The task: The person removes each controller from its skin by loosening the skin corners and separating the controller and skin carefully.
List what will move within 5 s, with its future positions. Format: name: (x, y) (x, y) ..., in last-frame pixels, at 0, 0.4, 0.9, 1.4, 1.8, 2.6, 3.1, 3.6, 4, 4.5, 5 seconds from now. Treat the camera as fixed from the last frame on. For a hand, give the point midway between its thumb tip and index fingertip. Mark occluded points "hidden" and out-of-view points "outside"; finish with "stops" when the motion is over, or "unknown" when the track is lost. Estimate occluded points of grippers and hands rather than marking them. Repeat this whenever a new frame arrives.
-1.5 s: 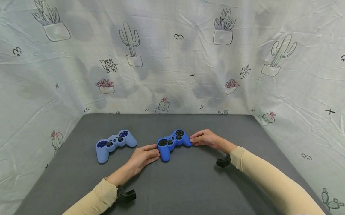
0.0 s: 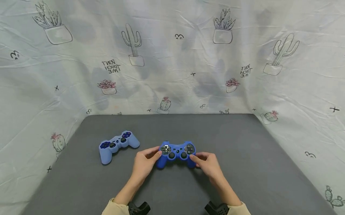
left hand: (159, 151) (160, 152) (160, 152) (162, 155) (161, 155) (168, 153) stops
right hand: (190, 157) (192, 156) (192, 156) (193, 158) (192, 159) (191, 159) (189, 148) (181, 151) stops

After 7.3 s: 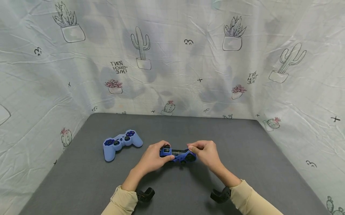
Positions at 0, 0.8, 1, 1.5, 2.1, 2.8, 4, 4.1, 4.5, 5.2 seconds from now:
right hand: (187, 148) (195, 150) (196, 151) (202, 156) (202, 158) (196, 158) (188, 153) stops

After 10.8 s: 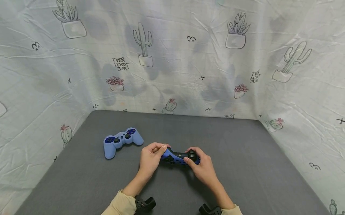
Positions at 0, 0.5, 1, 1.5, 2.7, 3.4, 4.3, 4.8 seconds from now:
left hand: (165, 148) (167, 148) (168, 148) (172, 152) (169, 154) (166, 153) (163, 150) (159, 152)

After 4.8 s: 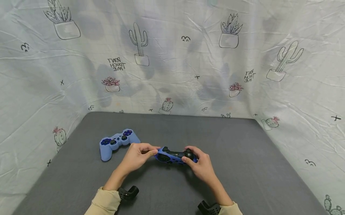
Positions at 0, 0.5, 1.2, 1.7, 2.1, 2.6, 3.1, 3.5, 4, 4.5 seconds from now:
left hand: (156, 153) (150, 154) (154, 156) (155, 157) (157, 157) (158, 158) (163, 151) stops

